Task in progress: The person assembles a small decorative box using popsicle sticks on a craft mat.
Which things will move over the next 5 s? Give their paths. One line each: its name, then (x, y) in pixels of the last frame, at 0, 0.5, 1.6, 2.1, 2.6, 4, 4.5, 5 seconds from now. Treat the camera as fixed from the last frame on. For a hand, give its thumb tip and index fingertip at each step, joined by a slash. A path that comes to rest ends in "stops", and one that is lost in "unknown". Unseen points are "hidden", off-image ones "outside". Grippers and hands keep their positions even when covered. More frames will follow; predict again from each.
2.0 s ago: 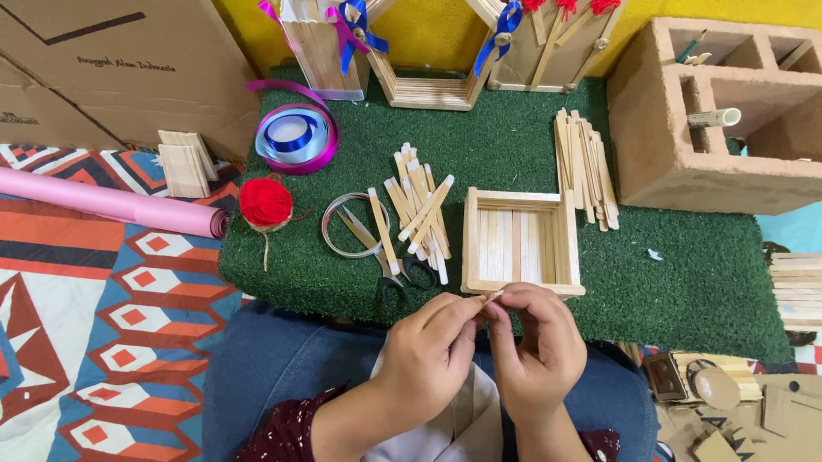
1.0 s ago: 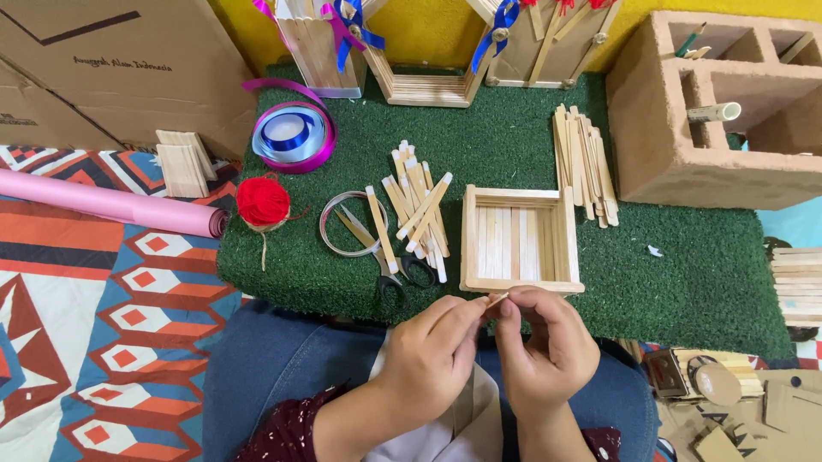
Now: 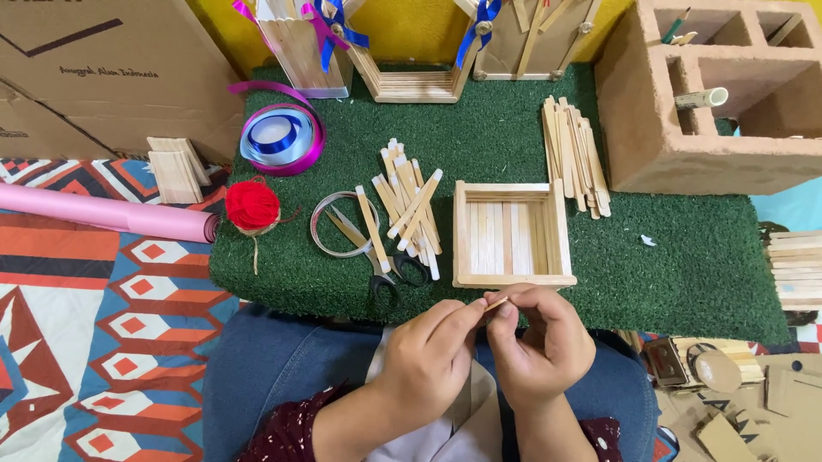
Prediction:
right hand: (502, 306)/(515, 300) (501, 309)/(512, 303) (504, 311)/(513, 308) (495, 311)/(506, 315) (503, 309)/(526, 298) (487, 298)/(497, 289) (489, 292)/(498, 291) (488, 295)/(495, 297)

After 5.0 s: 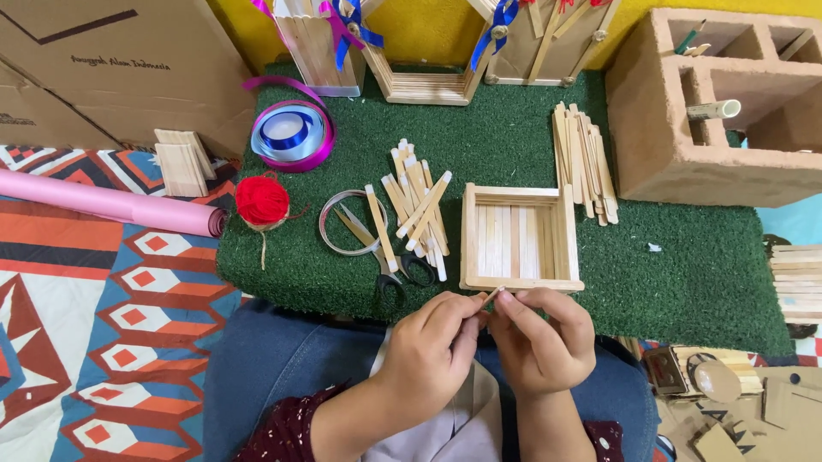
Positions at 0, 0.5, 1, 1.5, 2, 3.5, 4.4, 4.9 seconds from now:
popsicle stick with taped ends: (487, 300) (488, 300) (488, 300) (493, 303) (503, 308) (497, 315) (442, 274) (434, 279)
left hand: (474, 319)/(479, 303) (476, 322)/(483, 302) (474, 318)/(480, 306) (477, 323)/(484, 306) (484, 338)/(496, 303) (494, 339)/(496, 322) (429, 270)/(422, 252) (468, 309)/(464, 289)
right hand: (496, 296)/(504, 298) (496, 296)/(507, 289) (497, 295)/(517, 277) (507, 296)/(515, 288) (514, 298)/(524, 294) (524, 288)/(521, 287) (646, 270)/(646, 259) (487, 314)/(487, 299)

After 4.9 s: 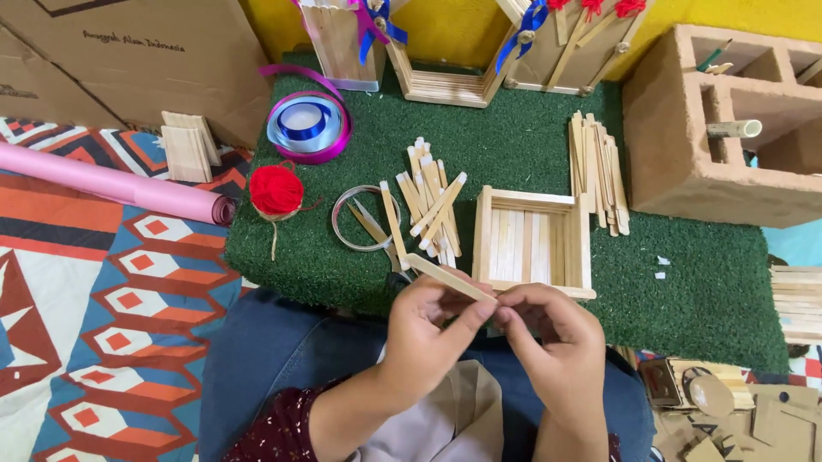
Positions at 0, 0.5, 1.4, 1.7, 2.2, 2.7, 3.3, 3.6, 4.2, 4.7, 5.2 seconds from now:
popsicle stick with taped ends: (453, 280) (450, 288) (453, 300) (459, 304) (462, 305) (453, 286) (461, 295) (461, 293) (459, 281) (455, 284) (453, 292)
left hand: (489, 313)/(485, 293) (481, 309)/(477, 298) (482, 309)/(479, 302) (481, 311)/(481, 300) (482, 313)/(483, 299) (474, 306)/(472, 300) stops

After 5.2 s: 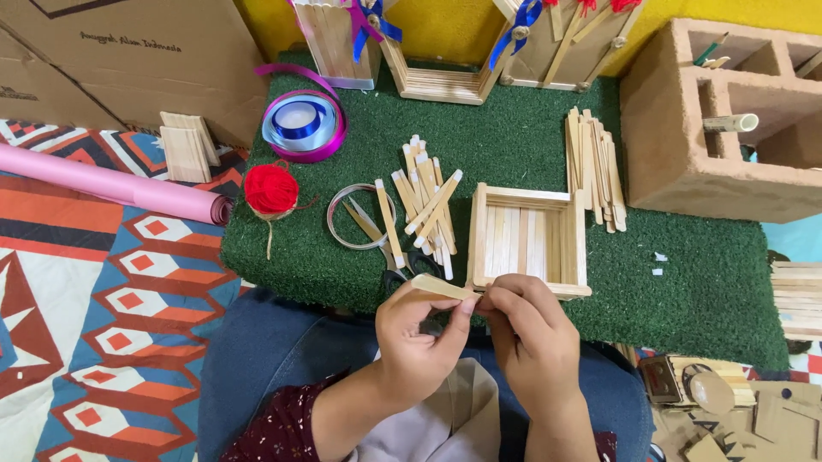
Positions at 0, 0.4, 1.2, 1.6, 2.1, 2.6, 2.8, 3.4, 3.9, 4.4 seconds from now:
popsicle stick with taped ends: (446, 289) (437, 287) (440, 286) (437, 292) (443, 295) (423, 251) (451, 249) (519, 291) (519, 295) (527, 287)
left hand: (470, 306)/(461, 299) (467, 304)/(460, 297) (467, 302)/(465, 293) (470, 302)/(467, 296) (477, 314)/(477, 303) (448, 276)/(447, 263) (457, 276)/(455, 265) (476, 286)/(490, 273) (490, 292)/(501, 276) (480, 295)/(487, 270)
right hand: (485, 308)/(485, 297) (482, 305)/(491, 297) (485, 308)/(486, 297) (485, 304)/(490, 296) (500, 305)/(494, 293) (671, 289)/(664, 277) (697, 276)/(699, 269) (687, 276)/(688, 263) (566, 321)/(565, 302) (585, 302)/(584, 283)

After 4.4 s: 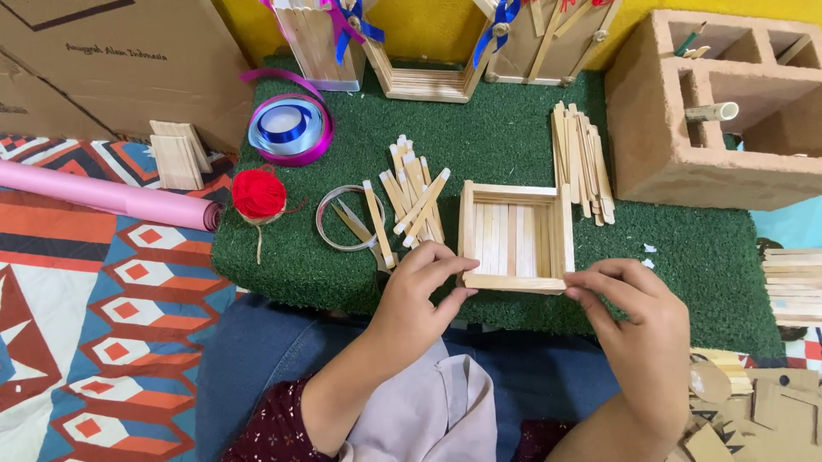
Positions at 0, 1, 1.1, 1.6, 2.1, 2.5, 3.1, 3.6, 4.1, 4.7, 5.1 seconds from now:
popsicle stick with taped ends: (515, 282) (514, 278) (514, 278) (515, 278) (522, 267) (520, 268) (513, 276) (512, 275) (521, 256) (511, 262) (520, 278)
left hand: (469, 291)/(475, 267) (463, 276)/(470, 264) (463, 277)/(470, 264) (462, 274)/(470, 265) (461, 272)/(468, 254) (468, 282)/(470, 253) (465, 276)/(468, 264) (465, 277)/(477, 262) (460, 275)/(458, 244) (455, 268)/(456, 255) (464, 288)/(467, 277)
right hand: (573, 295)/(572, 276) (568, 302)/(569, 280) (569, 299)/(568, 283) (569, 297)/(568, 283) (581, 283)/(583, 267) (579, 281)/(579, 267) (572, 291)/(567, 281) (558, 287)/(555, 275) (571, 278)/(582, 245) (570, 271)/(573, 259) (581, 285)/(576, 275)

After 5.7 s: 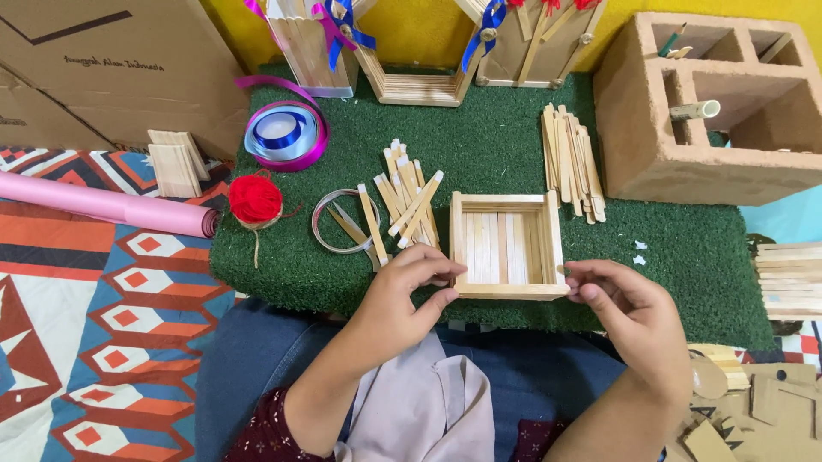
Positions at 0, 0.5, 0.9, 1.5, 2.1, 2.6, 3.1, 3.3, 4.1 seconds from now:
popsicle stick with taped ends: (421, 209) (421, 209) (421, 209) (421, 209) (502, 251) (482, 310) (480, 319) (477, 320) (482, 310)
left hand: (451, 296)/(464, 275) (457, 297)/(456, 288) (451, 291)/(459, 289) (407, 235)/(388, 220) (450, 289)/(440, 289) (472, 329)/(483, 305) (469, 340)/(482, 303) stops
right hand: (584, 289)/(574, 268) (574, 296)/(569, 285) (577, 293)/(569, 286) (593, 272)/(592, 260) (576, 288)/(599, 252) (487, 326)/(515, 295) (494, 316)/(503, 304) (491, 317)/(497, 305) (489, 309)/(497, 299)

